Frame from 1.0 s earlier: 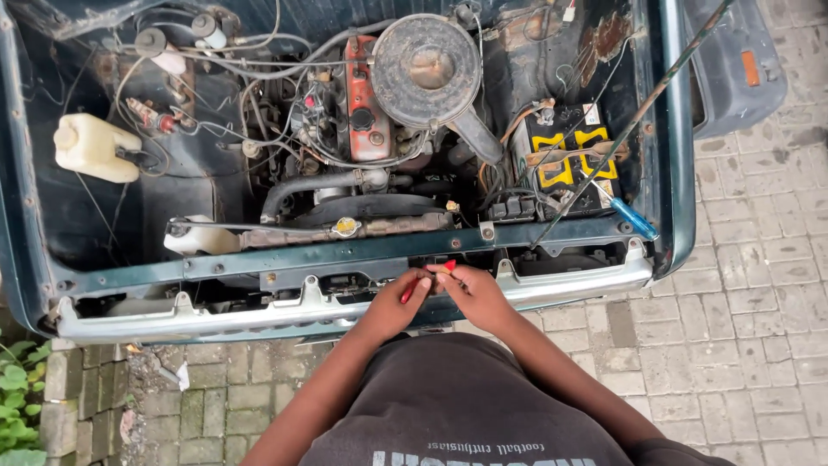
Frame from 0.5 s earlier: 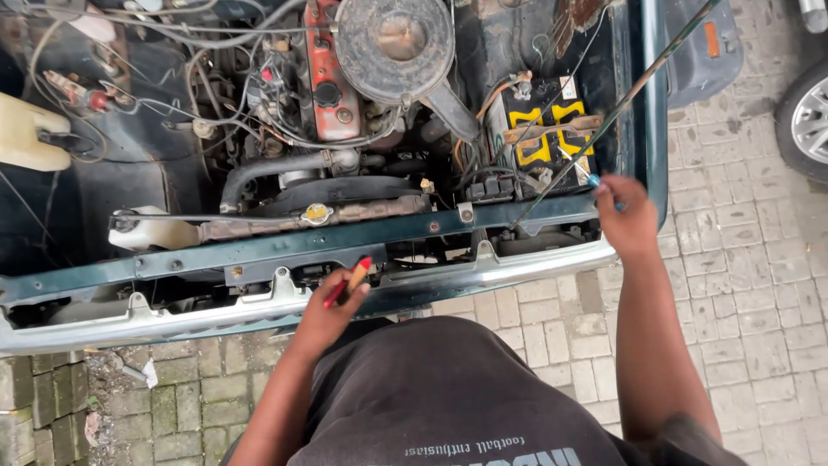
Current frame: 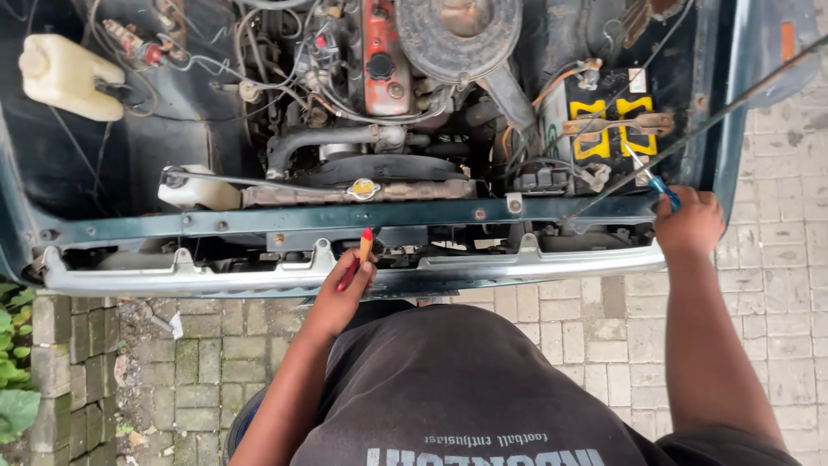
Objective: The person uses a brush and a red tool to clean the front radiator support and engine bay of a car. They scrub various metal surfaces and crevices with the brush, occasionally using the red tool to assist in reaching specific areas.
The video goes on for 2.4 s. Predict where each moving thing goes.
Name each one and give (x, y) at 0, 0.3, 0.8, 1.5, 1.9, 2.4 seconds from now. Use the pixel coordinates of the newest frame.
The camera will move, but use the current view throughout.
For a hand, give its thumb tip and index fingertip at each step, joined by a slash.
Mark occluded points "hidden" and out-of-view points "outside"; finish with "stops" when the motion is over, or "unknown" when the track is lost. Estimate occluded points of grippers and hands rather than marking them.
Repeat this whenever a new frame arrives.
wooden brush with red tip: (366, 249) (325, 236) (258, 218) (225, 178) (233, 188) (236, 159)
red-handled tool: (348, 276) (316, 261) (249, 236) (215, 197) (219, 204) (227, 171)
blue-handled screwdriver: (655, 181) (661, 172) (623, 268) (281, 226) (271, 235) (288, 207)
left hand: (368, 263)/(374, 266) (332, 245)/(342, 242) (259, 216)/(277, 217) (233, 185)/(242, 178) (231, 191)/(236, 182) (240, 155)/(241, 149)
right hand: (665, 198)/(673, 189) (672, 190)/(686, 186) (635, 275)/(624, 267) (319, 238)/(334, 233) (311, 243)/(324, 231) (336, 212)/(339, 196)

